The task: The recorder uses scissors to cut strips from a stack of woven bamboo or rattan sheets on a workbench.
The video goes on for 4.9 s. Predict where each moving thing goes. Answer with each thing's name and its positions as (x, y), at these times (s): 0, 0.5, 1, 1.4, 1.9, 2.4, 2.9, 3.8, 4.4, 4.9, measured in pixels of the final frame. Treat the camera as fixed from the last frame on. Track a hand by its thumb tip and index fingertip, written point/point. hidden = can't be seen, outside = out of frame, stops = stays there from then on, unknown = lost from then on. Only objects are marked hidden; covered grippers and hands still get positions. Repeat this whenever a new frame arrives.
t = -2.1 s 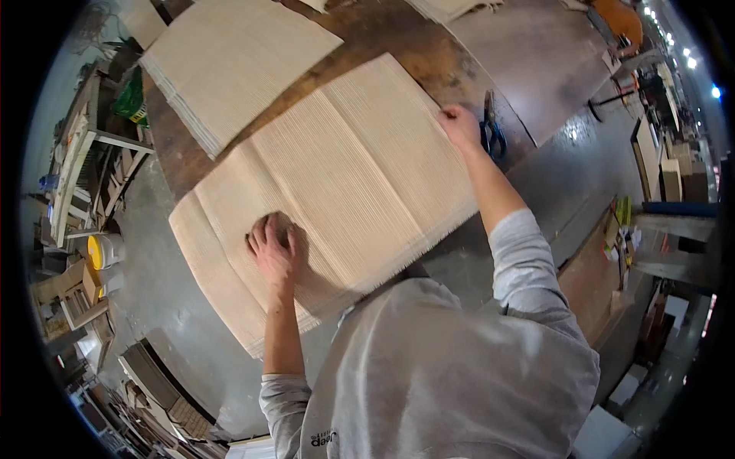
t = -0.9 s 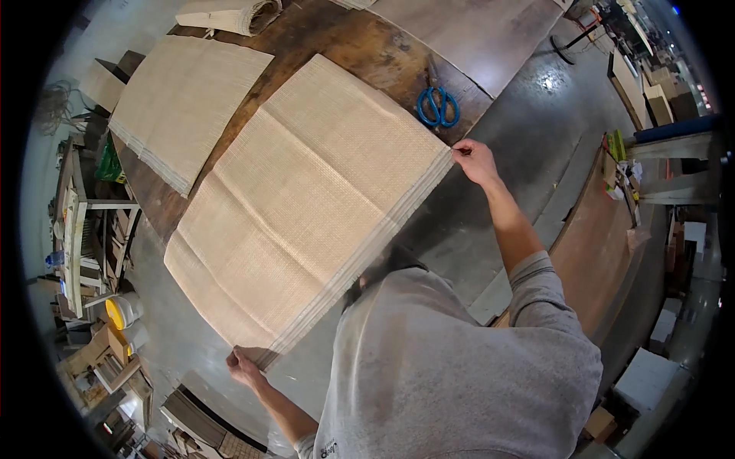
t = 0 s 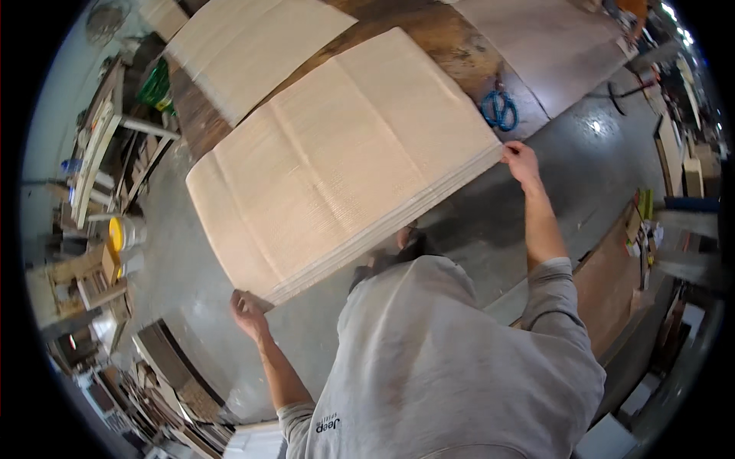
left hand: (245, 293)/(240, 290) (271, 313)/(257, 303) (271, 311)/(261, 304) (272, 312)/(262, 306) (319, 246)/(298, 231) (303, 260)/(271, 252) (297, 264)/(271, 254) (345, 184)/(321, 162) stops
right hand: (503, 146)/(503, 145) (510, 142)/(509, 142) (512, 140)/(512, 138) (511, 142)/(511, 139) (408, 184)/(406, 156) (429, 171)/(436, 139) (434, 165)/(439, 137) (432, 98)/(437, 84) (452, 87)/(456, 82) (451, 85)/(457, 86)

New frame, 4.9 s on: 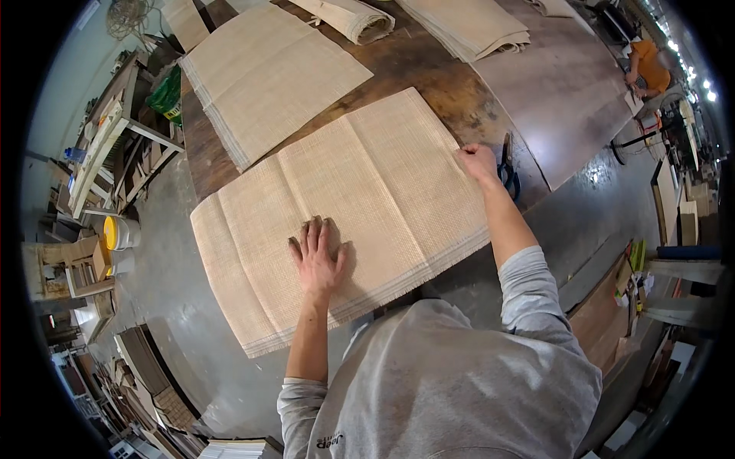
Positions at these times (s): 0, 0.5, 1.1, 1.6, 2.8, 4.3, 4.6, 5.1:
left hand: (346, 246)/(323, 220) (345, 245)/(323, 221) (347, 243)/(325, 217) (345, 245)/(325, 221) (344, 239)/(323, 216) (340, 235)/(318, 217) (297, 295)/(274, 287) (279, 323)/(259, 321)
right hand: (458, 152)/(463, 152) (459, 151)/(463, 150) (463, 147)/(465, 147) (457, 152)/(462, 151) (458, 146)/(461, 144) (461, 141)/(463, 139) (465, 136)/(467, 134) (509, 172)/(515, 162)

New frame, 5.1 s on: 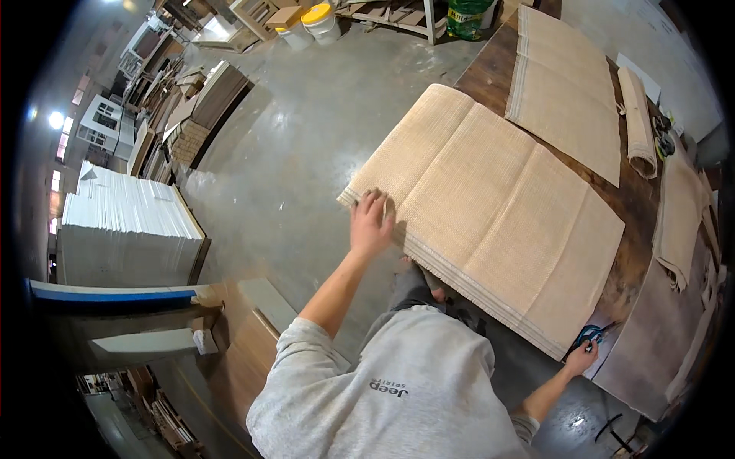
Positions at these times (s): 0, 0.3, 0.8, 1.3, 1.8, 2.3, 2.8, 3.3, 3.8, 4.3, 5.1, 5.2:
stack of beige woven sheets: (496, 212) (496, 212) (496, 212) (496, 212) (496, 212) (496, 212) (482, 212) (484, 222) stops
blue-handled scissors: (590, 336) (592, 339) (552, 364) (357, 238) (349, 243) (327, 243) (324, 253) (324, 237) (331, 226) (334, 225) (338, 215) (338, 214)
left hand: (391, 213)/(381, 192) (330, 205)/(340, 211) (356, 203)/(371, 209) (352, 214)/(354, 215) (356, 209)/(357, 198) (362, 202)/(369, 221) (359, 200)/(365, 208) (360, 203)/(361, 213) (358, 203)/(360, 214) (357, 205)/(361, 214) (354, 201)/(353, 209) (355, 200)/(354, 208)
right hand: (587, 339)/(596, 340) (590, 342)/(605, 341) (547, 362)/(558, 358) (360, 258)/(372, 249) (351, 259)/(363, 251) (321, 253)/(340, 247) (312, 261)/(338, 266) (316, 245)/(340, 245) (322, 230)/(349, 234) (325, 231)/(349, 234) (328, 221)/(354, 226) (329, 220)/(354, 226)

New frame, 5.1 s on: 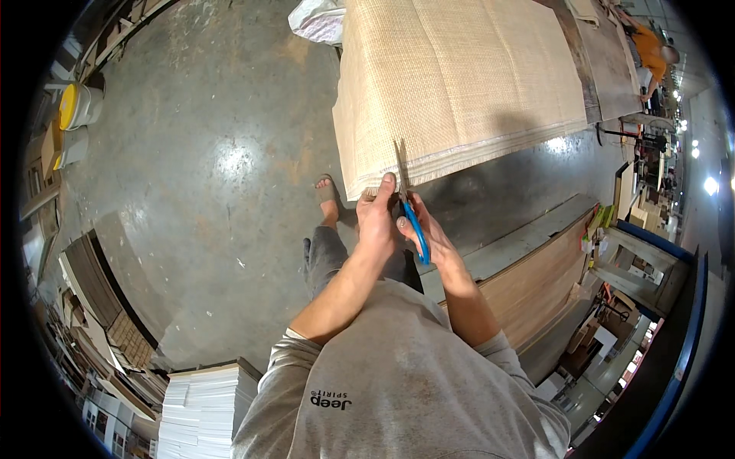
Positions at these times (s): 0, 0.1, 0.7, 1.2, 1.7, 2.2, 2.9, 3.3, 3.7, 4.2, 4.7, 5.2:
stack of beige woven sheets: (456, 78) (456, 77) (452, 76) (449, 74) (447, 73) (447, 73) (445, 72) (446, 71) (451, 69) (472, 73) (502, 60) (499, 81)
blue-handled scissors: (407, 204) (407, 204) (410, 200) (413, 198) (418, 197) (415, 198) (412, 193) (414, 193) (415, 183) (512, 214) (520, 75) (572, 102)
left hand: (392, 175)/(396, 183) (391, 173)/(393, 181) (389, 174)/(394, 181) (393, 176)/(397, 184) (387, 176)/(395, 175) (391, 176)/(396, 181) (394, 177)/(398, 183) (395, 180)/(401, 185) (396, 180)/(401, 180) (381, 174)/(383, 178) (367, 167)/(367, 164) (471, 176)/(462, 177)
right hand: (394, 221)/(399, 194) (394, 220)/(400, 195) (396, 212)/(402, 193) (400, 207)/(406, 197) (414, 204)/(404, 202) (404, 207)/(404, 199) (400, 201)/(406, 199) (403, 197)/(407, 203) (407, 189)/(411, 199) (497, 245)/(490, 216) (513, 84)/(531, 72) (563, 104)/(577, 100)

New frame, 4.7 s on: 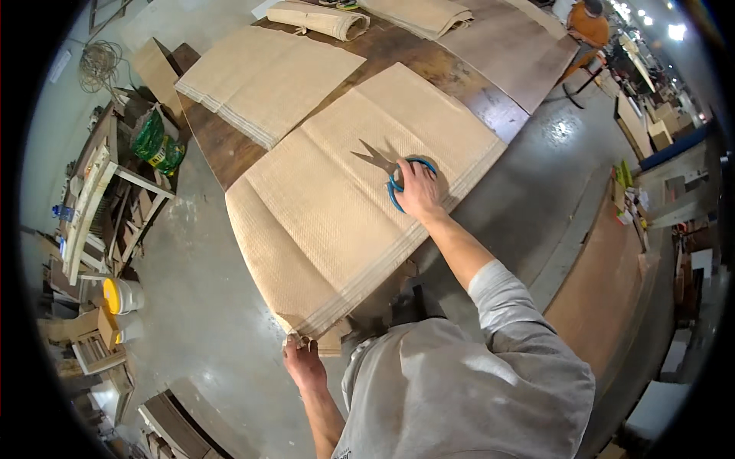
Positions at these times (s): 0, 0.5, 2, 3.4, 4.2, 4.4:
stack of beige woven sheets: (350, 189) (383, 190) (377, 201) (372, 205) stops
blue-handled scissors: (395, 171) (483, 129) (422, 307) (401, 297) (385, 285) (385, 285)
left hand: (290, 337)/(295, 332) (370, 309)/(370, 309) (371, 300)/(379, 296) (367, 300)/(385, 305) stops
right hand: (394, 185)/(402, 158) (476, 141)/(488, 122) (425, 316)/(419, 313) (397, 308)/(398, 305) (378, 293)/(379, 292) (378, 295)/(379, 290)

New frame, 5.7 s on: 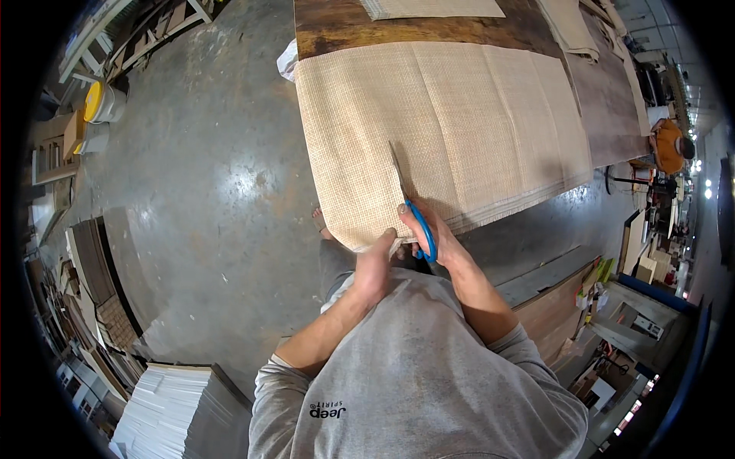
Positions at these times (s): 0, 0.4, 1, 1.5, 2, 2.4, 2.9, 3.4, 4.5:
blue-handled scissors: (408, 203) (406, 194) (403, 185) (402, 178) (398, 169) (397, 160) (398, 154) (394, 147) (389, 138)
right hand: (398, 205)/(398, 205) (401, 197)/(397, 197) (396, 188)/(397, 186) (393, 182)/(395, 175) (393, 170)/(390, 177) (392, 162)/(389, 173) (393, 156)/(387, 164) (386, 147)/(386, 156) (379, 138)/(383, 147)

